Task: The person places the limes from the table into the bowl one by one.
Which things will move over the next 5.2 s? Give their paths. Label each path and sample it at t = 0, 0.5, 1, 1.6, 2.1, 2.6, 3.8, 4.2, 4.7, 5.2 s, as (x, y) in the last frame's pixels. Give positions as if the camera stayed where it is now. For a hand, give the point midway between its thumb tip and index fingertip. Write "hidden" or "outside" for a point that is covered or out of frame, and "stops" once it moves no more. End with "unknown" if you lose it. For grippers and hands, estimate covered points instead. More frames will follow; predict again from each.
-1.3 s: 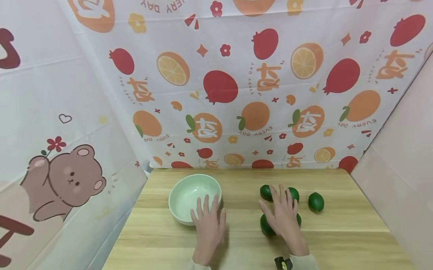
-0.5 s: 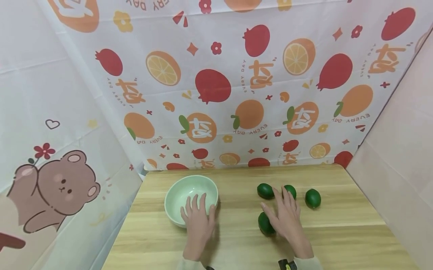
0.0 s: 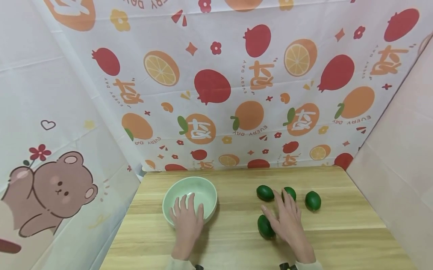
left hand: (185, 200) (173, 199) (161, 201) (157, 203) (155, 203) (155, 204) (152, 210) stops
right hand: (257, 199) (257, 202) (256, 206) (258, 207) (257, 208) (256, 212) (250, 225) (249, 225) (249, 225) (249, 220)

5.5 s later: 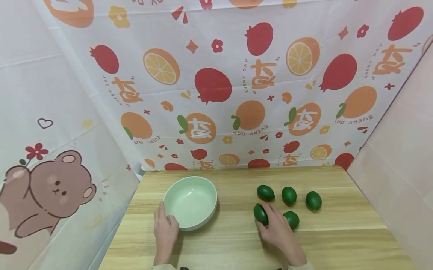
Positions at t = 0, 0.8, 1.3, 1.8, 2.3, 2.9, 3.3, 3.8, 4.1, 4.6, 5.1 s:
green lime: (261, 214) (254, 193) (249, 185) (242, 180) (232, 175) (218, 178) (211, 181) (202, 185) (199, 188) (191, 195) (187, 201)
right hand: (247, 213) (241, 194) (235, 185) (227, 181) (217, 177) (203, 179) (196, 182) (187, 187) (184, 190) (176, 197) (172, 203)

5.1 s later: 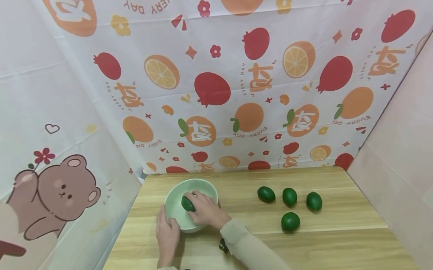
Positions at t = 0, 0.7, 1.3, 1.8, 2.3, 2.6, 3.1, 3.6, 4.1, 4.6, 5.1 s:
green lime: (189, 202) (190, 207) (190, 208) (191, 212) stops
right hand: (174, 205) (176, 207) (175, 210) (176, 212) (177, 211) (176, 211) (177, 210) (177, 207) (177, 202) (180, 193) (191, 188)

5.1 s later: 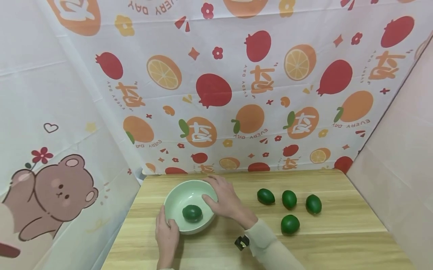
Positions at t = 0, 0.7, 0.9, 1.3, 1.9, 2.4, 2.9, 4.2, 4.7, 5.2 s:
right hand: (191, 188) (213, 189) (218, 190) (231, 191) (251, 194) (268, 202) (277, 211) (276, 227) (274, 225) (273, 224)

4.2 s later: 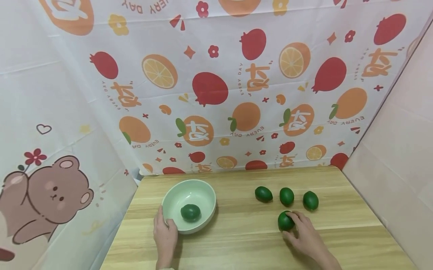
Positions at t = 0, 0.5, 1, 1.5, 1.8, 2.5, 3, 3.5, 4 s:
green lime: (287, 221) (285, 219) (284, 219) (285, 219) (285, 220) (283, 216) (272, 206) (263, 198) (253, 192)
right hand: (274, 224) (272, 222) (271, 221) (270, 221) (271, 221) (269, 218) (259, 208) (250, 201) (240, 194)

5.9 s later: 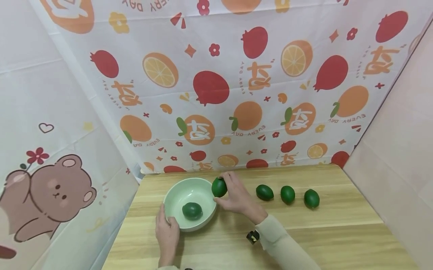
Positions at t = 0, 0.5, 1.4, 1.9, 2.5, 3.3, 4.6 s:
green lime: (219, 187) (210, 195) (202, 210) (202, 214) (203, 214) (203, 216) (202, 218)
right hand: (205, 189) (194, 196) (186, 212) (186, 216) stops

